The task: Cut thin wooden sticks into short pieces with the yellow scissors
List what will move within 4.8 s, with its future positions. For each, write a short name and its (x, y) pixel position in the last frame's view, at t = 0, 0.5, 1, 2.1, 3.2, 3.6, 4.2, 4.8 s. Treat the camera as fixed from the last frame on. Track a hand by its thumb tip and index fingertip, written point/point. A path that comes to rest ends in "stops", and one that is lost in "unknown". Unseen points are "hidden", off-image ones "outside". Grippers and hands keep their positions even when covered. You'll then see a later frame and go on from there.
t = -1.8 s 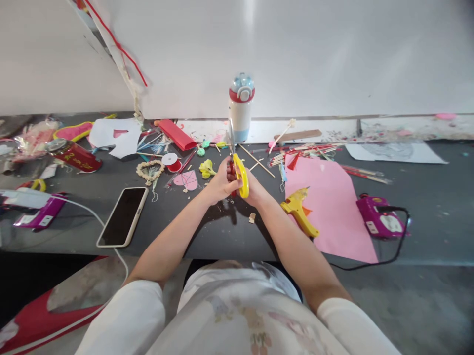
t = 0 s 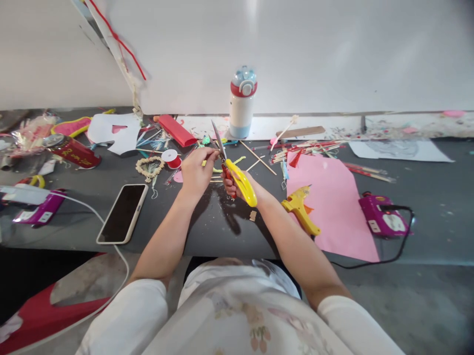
left hand: (217, 153)/(217, 155) (218, 154)/(219, 155) (234, 164)/(228, 150) (251, 189)/(242, 155) (215, 153)/(216, 152) (215, 152)/(215, 150) (219, 154)/(219, 152) (219, 154)/(221, 153)

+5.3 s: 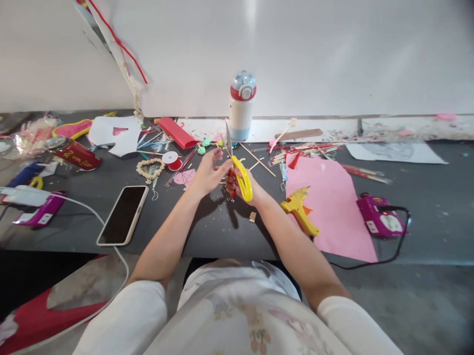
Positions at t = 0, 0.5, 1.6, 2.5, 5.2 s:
short thin wooden stick: hidden hidden (230, 156) (216, 151) hidden
left hand: (231, 163)/(224, 149) (248, 185)/(239, 156) (230, 170)/(233, 156) (215, 156)/(216, 153) unknown

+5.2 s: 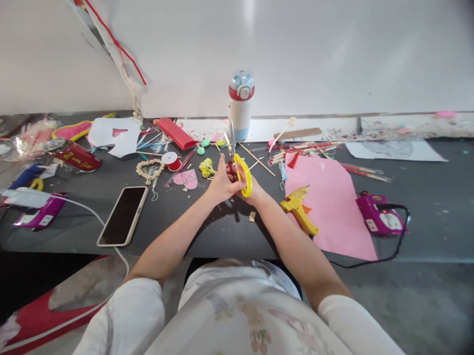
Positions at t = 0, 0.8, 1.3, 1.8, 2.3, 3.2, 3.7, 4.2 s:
short thin wooden stick: hidden (213, 146) (216, 151) (216, 152) (218, 154) hidden hidden hidden
right hand: (235, 159)/(227, 172) (228, 175)/(228, 172) (220, 177)/(227, 179) (228, 164)/(223, 177) (225, 170)/(223, 177) (242, 153)/(235, 168) (238, 158)/(234, 169) (232, 163)/(230, 171)

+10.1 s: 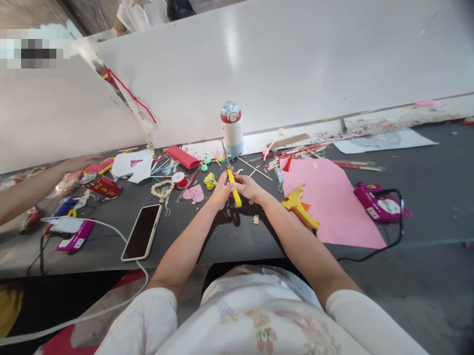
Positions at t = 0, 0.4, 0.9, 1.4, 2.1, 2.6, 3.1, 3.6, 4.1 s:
yellow and red scissors: (230, 175) (228, 175) (226, 178) (225, 182) (226, 179) (223, 182) (224, 178) stops
left hand: (235, 183)/(235, 169) (225, 179)/(232, 169) (213, 168)/(212, 165) (214, 169)/(213, 167) stops

